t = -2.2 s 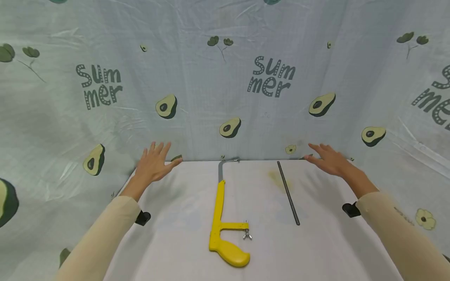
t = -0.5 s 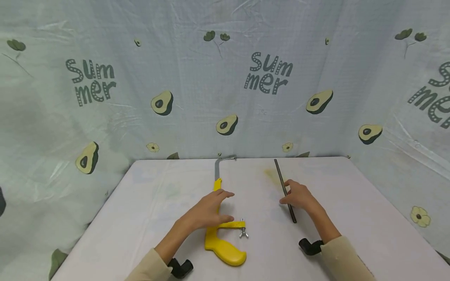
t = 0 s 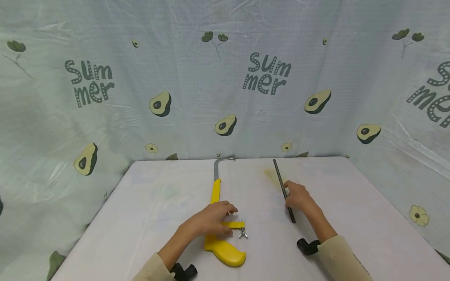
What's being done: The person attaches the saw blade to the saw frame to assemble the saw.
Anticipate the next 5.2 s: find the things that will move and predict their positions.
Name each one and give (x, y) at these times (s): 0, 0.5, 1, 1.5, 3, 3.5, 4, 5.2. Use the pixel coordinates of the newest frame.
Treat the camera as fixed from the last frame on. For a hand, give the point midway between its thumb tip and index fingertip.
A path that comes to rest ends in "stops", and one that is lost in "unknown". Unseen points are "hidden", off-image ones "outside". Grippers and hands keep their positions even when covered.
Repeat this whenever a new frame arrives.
thin metal saw blade: (283, 190) (283, 189) (282, 190) (277, 190) (249, 190) (244, 190) stops
right hand: (283, 195) (282, 195) (282, 196) (276, 196) (248, 197) (243, 196) stops

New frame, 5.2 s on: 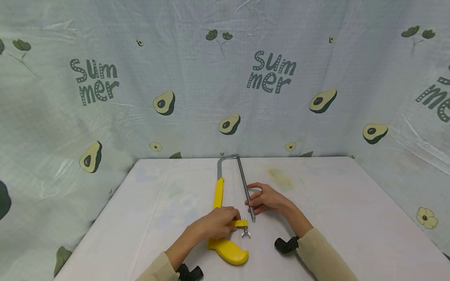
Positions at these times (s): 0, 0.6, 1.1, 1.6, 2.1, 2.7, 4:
right hand: (245, 194) (244, 194) (245, 195) (243, 197) (241, 197) (240, 198) (243, 203)

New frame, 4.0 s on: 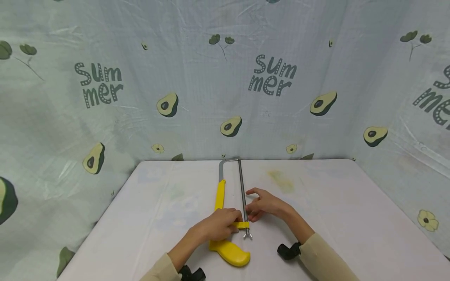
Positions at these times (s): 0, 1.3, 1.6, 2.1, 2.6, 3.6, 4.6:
right hand: (243, 201) (246, 228) (245, 234) (244, 236) (245, 236) (245, 235) (242, 233)

